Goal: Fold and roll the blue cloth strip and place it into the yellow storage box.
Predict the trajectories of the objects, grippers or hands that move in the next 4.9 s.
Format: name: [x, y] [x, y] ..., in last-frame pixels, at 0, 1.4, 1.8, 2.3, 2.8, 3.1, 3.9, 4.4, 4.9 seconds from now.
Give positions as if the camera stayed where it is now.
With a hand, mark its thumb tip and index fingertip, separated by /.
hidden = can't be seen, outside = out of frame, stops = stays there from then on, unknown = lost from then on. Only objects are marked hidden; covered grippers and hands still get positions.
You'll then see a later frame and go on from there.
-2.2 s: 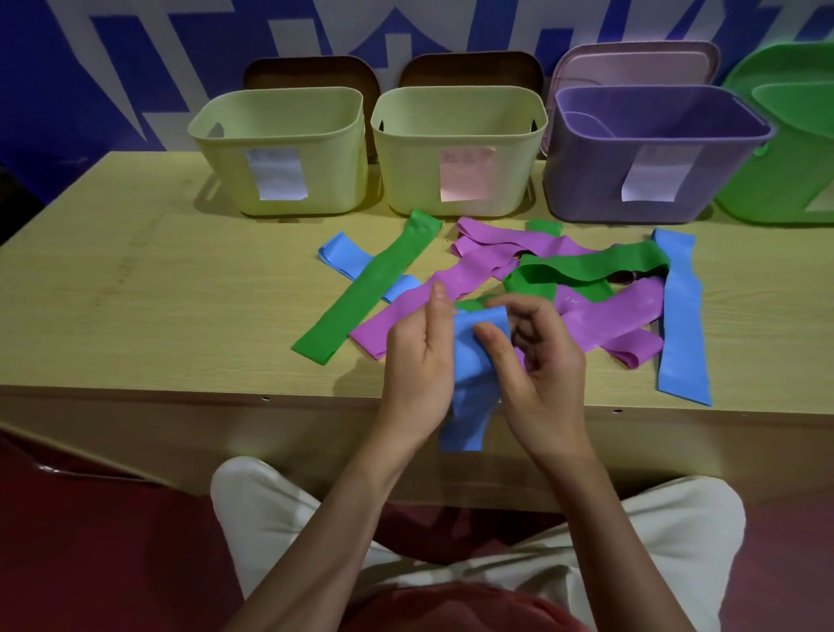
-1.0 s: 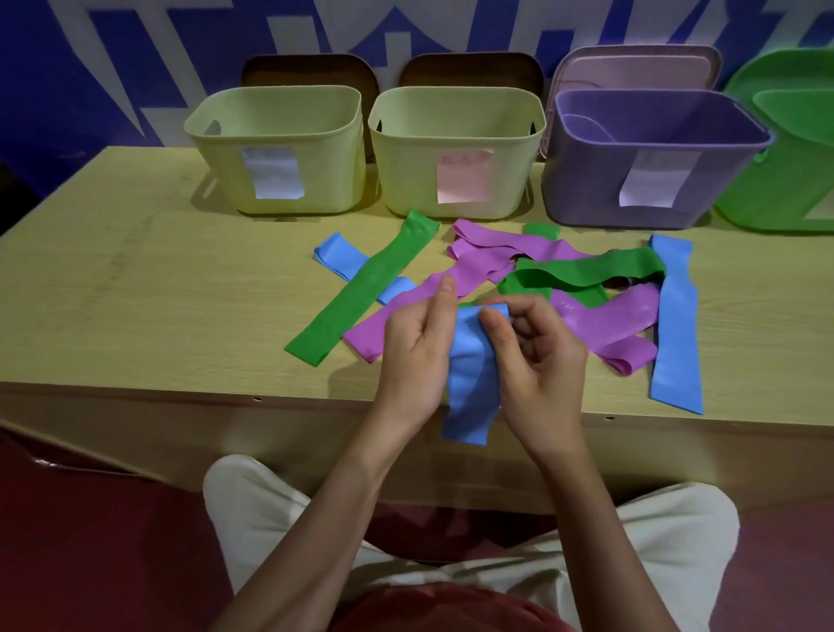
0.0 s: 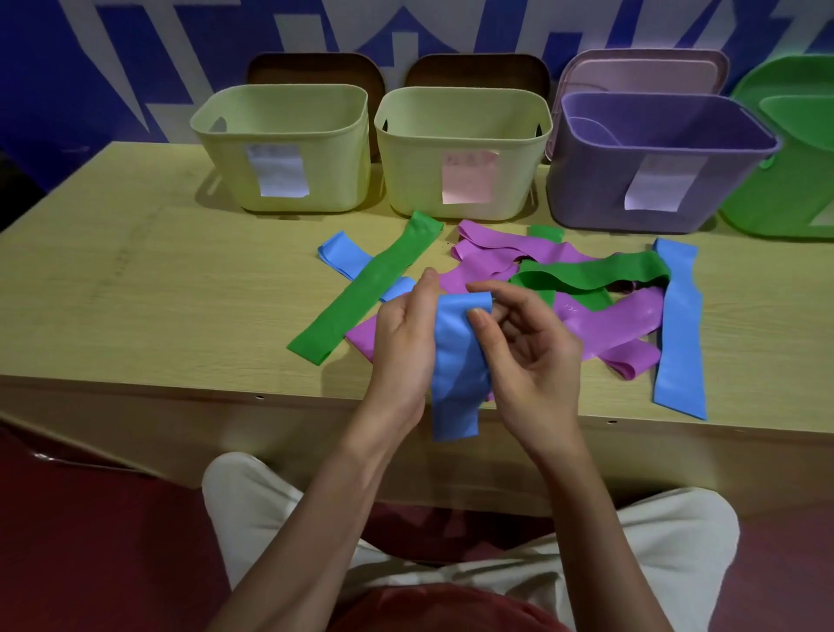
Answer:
blue cloth strip: [459, 362] [467, 362] [454, 342] [451, 338] [441, 335] [444, 353] [442, 350] [440, 349] [440, 342]
left hand: [440, 266]/[450, 301] [432, 268]/[421, 325] [426, 240]/[431, 299] [412, 243]/[406, 303] [417, 244]/[402, 308] [411, 258]/[403, 312] [411, 267]/[394, 329] [413, 254]/[417, 314] [403, 252]/[389, 318]
right hand: [475, 311]/[478, 288] [466, 308]/[471, 323] [464, 300]/[468, 272] [458, 293]/[465, 265] [451, 300]/[446, 286] [447, 302]/[438, 300] [446, 304]/[440, 309] [439, 306]/[438, 299] [435, 303]/[446, 268]

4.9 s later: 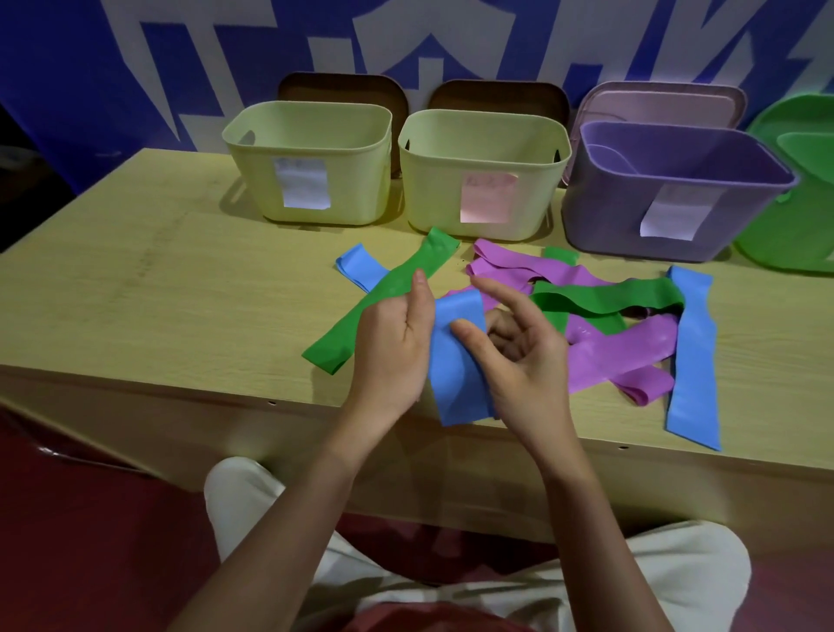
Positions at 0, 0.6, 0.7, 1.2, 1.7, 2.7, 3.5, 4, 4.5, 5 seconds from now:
blue cloth strip: [457, 358] [464, 355] [464, 363] [464, 361] [467, 351] [467, 348] [489, 342] [502, 339] [498, 334] [491, 321]
left hand: [425, 268]/[408, 331] [437, 281]/[419, 346] [430, 281]/[414, 341] [434, 281]/[443, 330] [435, 279]/[428, 338] [430, 277]/[443, 321] [462, 289]/[452, 350] [479, 290]/[481, 329] [474, 291]/[464, 347] [458, 275]/[474, 327]
right hand: [453, 319]/[465, 285] [461, 317]/[463, 307] [463, 321]/[464, 304] [465, 327]/[473, 308] [471, 325]/[479, 294] [473, 328]/[481, 288] [489, 331]/[501, 301] [509, 320]/[523, 292] [499, 320]/[508, 287] [509, 314]/[520, 267]

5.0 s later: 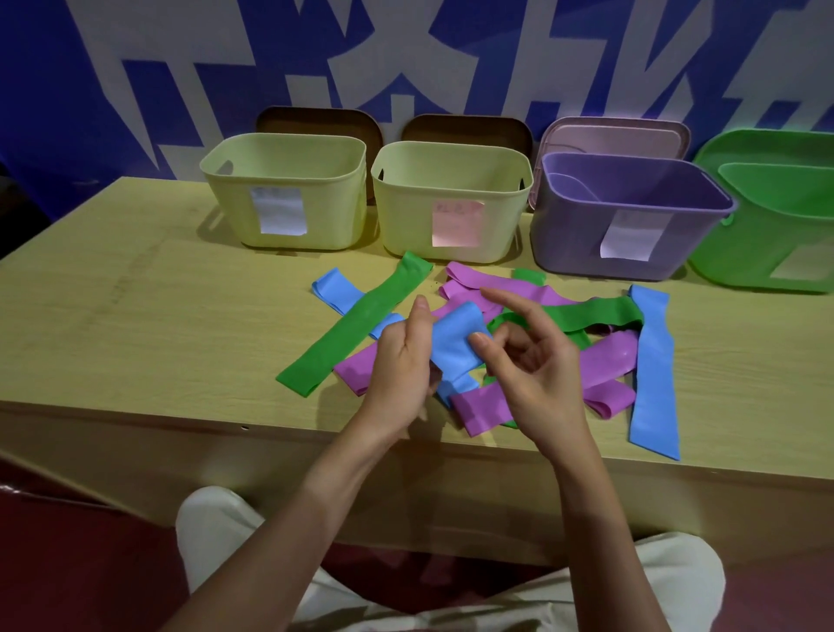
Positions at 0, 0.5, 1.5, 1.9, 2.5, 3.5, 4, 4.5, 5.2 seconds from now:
blue cloth strip: [455, 340] [459, 344] [407, 305] [387, 261] [371, 148] [326, 117] [340, 151] [337, 138] hidden
left hand: [424, 297]/[440, 346] [443, 294]/[434, 355] [399, 285]/[393, 329] [378, 295]/[399, 311] [368, 220]/[388, 231] [339, 186]/[329, 180] [354, 201]/[340, 197] [334, 169]/[329, 177] [344, 274]/[324, 272]
right hand: [471, 333]/[480, 289] [466, 337]/[473, 310] [431, 319]/[422, 303] [411, 287]/[404, 274] [392, 224]/[380, 213] [366, 174]/[356, 168] [361, 170]/[351, 161] [386, 143]/[373, 112] [380, 297]/[363, 286]

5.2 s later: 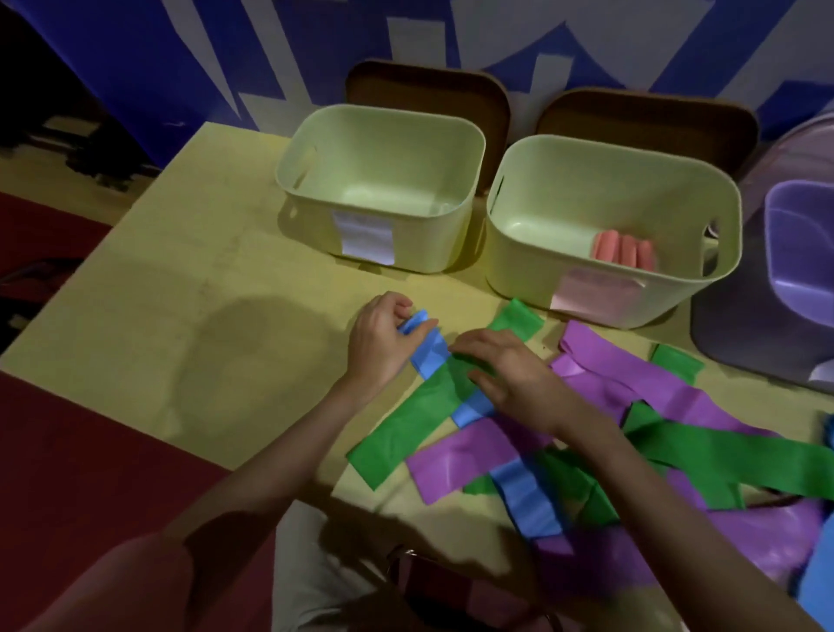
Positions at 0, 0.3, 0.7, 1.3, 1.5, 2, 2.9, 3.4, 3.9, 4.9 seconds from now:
blue cloth strip: [473, 408] [434, 344] [471, 401] [485, 381] [512, 367] [465, 309] [344, 344] [369, 368] [369, 382] [358, 384]
green cloth strip: [437, 396] [424, 414] [447, 421] [528, 476] [521, 487] stops
purple cloth strip: [489, 446] [489, 446] [489, 446] [478, 439] [463, 465] stops
left hand: [431, 322]/[408, 313] [418, 313]/[414, 313] [406, 308]/[404, 311] [469, 241]/[469, 242] [513, 232]/[520, 228] [408, 177]/[401, 162] [246, 222]/[230, 222] [329, 279]/[314, 278] [335, 384]/[341, 378] [373, 494]/[370, 490]
right hand: [470, 374]/[452, 351] [414, 419]/[401, 385] [454, 406]/[458, 389] [496, 418]/[516, 355] [502, 385]/[546, 332] [496, 386]/[493, 380] [416, 422]/[425, 408] [399, 448]/[404, 453] [403, 485]/[389, 455] [399, 488]/[398, 485]

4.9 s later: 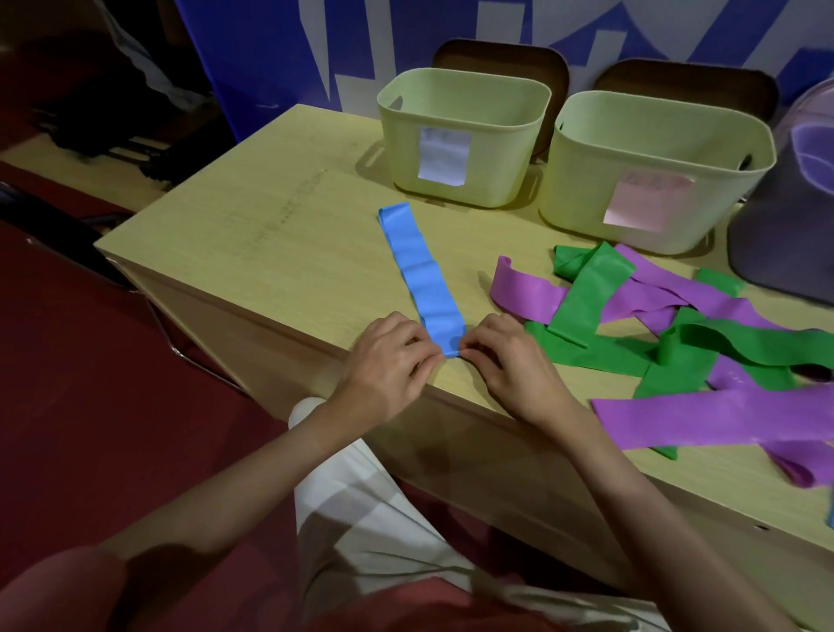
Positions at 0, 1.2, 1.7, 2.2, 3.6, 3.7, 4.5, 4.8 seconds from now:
blue cloth strip: [424, 278] [423, 284] [421, 278] [420, 275] [578, 367] [581, 374] [590, 403] [594, 408]
left hand: [438, 351]/[433, 354] [431, 384]/[424, 349] [418, 351]/[426, 325] [437, 336]/[430, 338] [591, 256]/[598, 253] [596, 281]/[602, 275] [596, 296]/[590, 327] [589, 302]/[593, 327]
right hand: [463, 349]/[461, 349] [460, 375]/[453, 344] [451, 366]/[447, 321] [452, 349]/[441, 313] [609, 268]/[630, 264] [612, 285]/[639, 281] [623, 319]/[639, 318] [618, 326]/[638, 328]

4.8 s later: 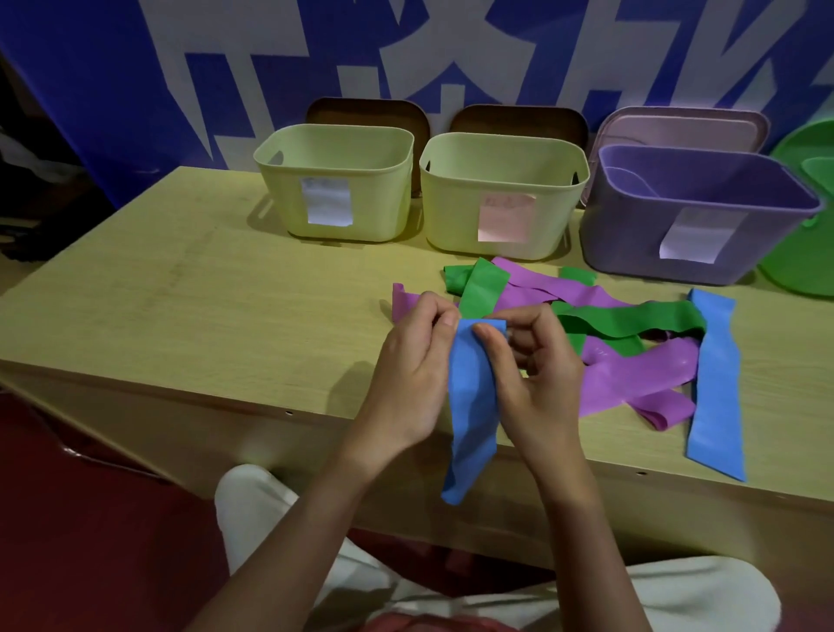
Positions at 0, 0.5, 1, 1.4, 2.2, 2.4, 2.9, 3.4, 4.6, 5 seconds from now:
blue cloth strip: [473, 401] [485, 402] [493, 402] [491, 409] [499, 411] [485, 406] [502, 409] [507, 410] [511, 405] [529, 401]
left hand: [452, 311]/[460, 332] [459, 313]/[465, 334] [463, 314]/[461, 353] [467, 313]/[462, 347] [465, 328]/[462, 355] [460, 324]/[461, 354] [468, 319]/[461, 357] [490, 346]/[481, 347] [482, 331]/[472, 364] [504, 324]/[503, 353]
right hand: [477, 326]/[490, 325] [490, 335]/[491, 305] [496, 340]/[501, 342] [492, 343]/[502, 332] [495, 348]/[497, 354] [495, 353]/[492, 348] [495, 354]/[497, 346] [504, 356]/[505, 362] [502, 361]/[511, 345] [532, 350]/[543, 346]

